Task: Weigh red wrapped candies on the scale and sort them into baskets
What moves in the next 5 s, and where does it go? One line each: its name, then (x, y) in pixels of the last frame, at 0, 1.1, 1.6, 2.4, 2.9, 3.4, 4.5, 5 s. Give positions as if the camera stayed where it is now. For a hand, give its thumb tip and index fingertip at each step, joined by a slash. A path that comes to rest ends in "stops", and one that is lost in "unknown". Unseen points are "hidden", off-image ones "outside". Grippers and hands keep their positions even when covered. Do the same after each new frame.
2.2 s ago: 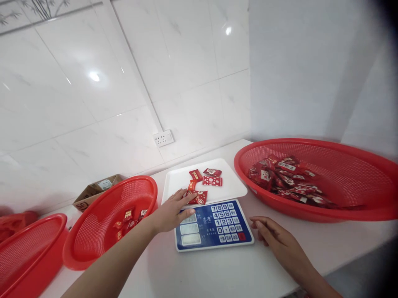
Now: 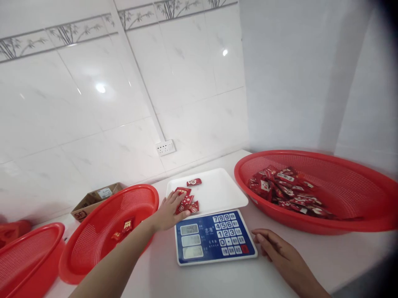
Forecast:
red candy with white dots: (187, 200) hidden hidden hidden hidden (194, 193) stops
dark red candy with white label: (194, 182) (200, 184) (200, 186) (202, 187) stops
large red patterned candy packet: (192, 208) (201, 193) (200, 195) (198, 198) (198, 200) (195, 202) stops
left hand: (190, 210)/(185, 193) (208, 192)/(204, 181) (205, 192)/(202, 185) (201, 188)/(197, 188) (202, 190)/(205, 186) (171, 188)/(167, 182) unknown

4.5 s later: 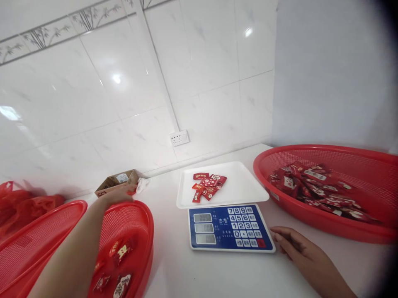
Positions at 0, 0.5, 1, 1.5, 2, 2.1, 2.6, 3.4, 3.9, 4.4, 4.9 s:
red plastic basket: hidden hidden (99, 276) (77, 286) (41, 259) stops
red plastic basket: (34, 244) (34, 244) (34, 244) (34, 244) (133, 211) (135, 204) stops
right hand: (274, 236)/(268, 231) (272, 235)/(269, 232) (273, 236)/(268, 232) (273, 236)/(269, 232) (272, 236)/(269, 232) (272, 236)/(269, 232) (272, 233)/(267, 231) (273, 233)/(269, 232) (273, 234)/(268, 231) (280, 230)/(275, 225) (210, 182)/(210, 180)

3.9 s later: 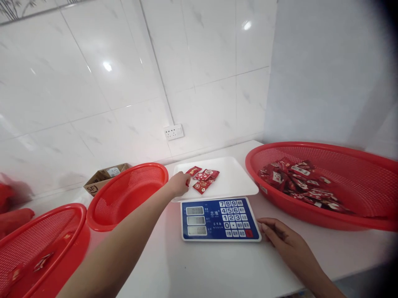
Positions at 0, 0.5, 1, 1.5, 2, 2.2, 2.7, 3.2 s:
red plastic basket: (128, 195) (128, 195) (128, 195) (113, 196) (111, 200) (112, 200) (114, 202) (116, 201)
red candy with gold lettering: (193, 171) (193, 171) (193, 171) (193, 171) (191, 172) (191, 172) (172, 163) (118, 202)
red candy with white dots: (202, 176) (202, 176) (202, 176) (189, 166) (130, 203) stops
left hand: (191, 186)/(188, 184) (145, 178)/(148, 179) (158, 182)/(157, 177) (163, 194)/(167, 188) (163, 195)/(170, 189) stops
right hand: (260, 225)/(255, 222) (266, 221)/(262, 216) (202, 177)/(202, 175) (188, 169)/(191, 164) (192, 176)/(185, 171) (194, 176)/(188, 173) (174, 164)/(170, 159) (207, 176)/(204, 169)

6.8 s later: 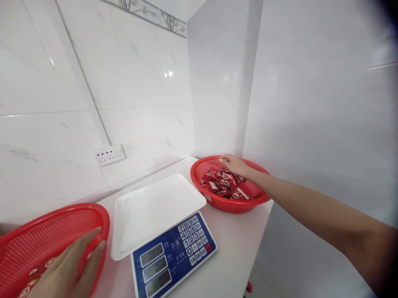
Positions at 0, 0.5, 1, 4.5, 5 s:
dark red candy packet: hidden (164, 205) (162, 224) stops
red candy with gold print: hidden (172, 197) (158, 198) stops
small maroon candy: hidden (180, 198) (168, 199) (172, 196) (172, 196)
small red and white candy: hidden (165, 186) (159, 179) (137, 210) (137, 210)
right hand: (220, 159)/(218, 160) (158, 176)/(159, 183) (151, 170)/(151, 172) (222, 178)/(214, 172) (212, 173)/(210, 168)

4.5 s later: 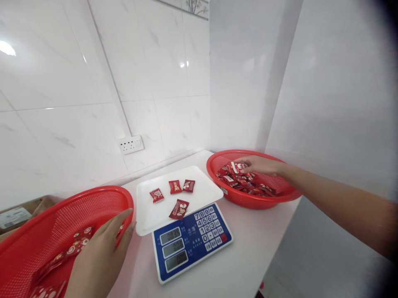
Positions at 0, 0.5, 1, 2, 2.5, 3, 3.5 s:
red candy packet with white edges: (239, 167) (236, 160) (214, 169) (160, 215) (154, 205) (166, 206) (166, 206)
left hand: (126, 226)/(130, 213) (130, 222)/(131, 212) (129, 221)/(129, 213) (148, 227)/(150, 226) (133, 220)/(132, 214) (123, 218)/(123, 214) (126, 218)/(126, 213)
right hand: (242, 171)/(232, 165) (232, 165)/(228, 160) (211, 172)/(209, 172) (157, 233)/(156, 226) (161, 205)/(155, 199) (182, 188)/(179, 180) (192, 202)/(185, 196)

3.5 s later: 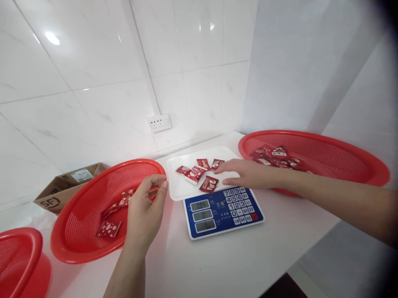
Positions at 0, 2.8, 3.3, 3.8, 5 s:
small orange-red candy: hidden hidden hidden (267, 156) (207, 172)
right hand: (224, 178)/(215, 172) (301, 180)/(277, 179) (278, 163)/(268, 164) (265, 152)/(264, 156) (251, 158)/(247, 154)

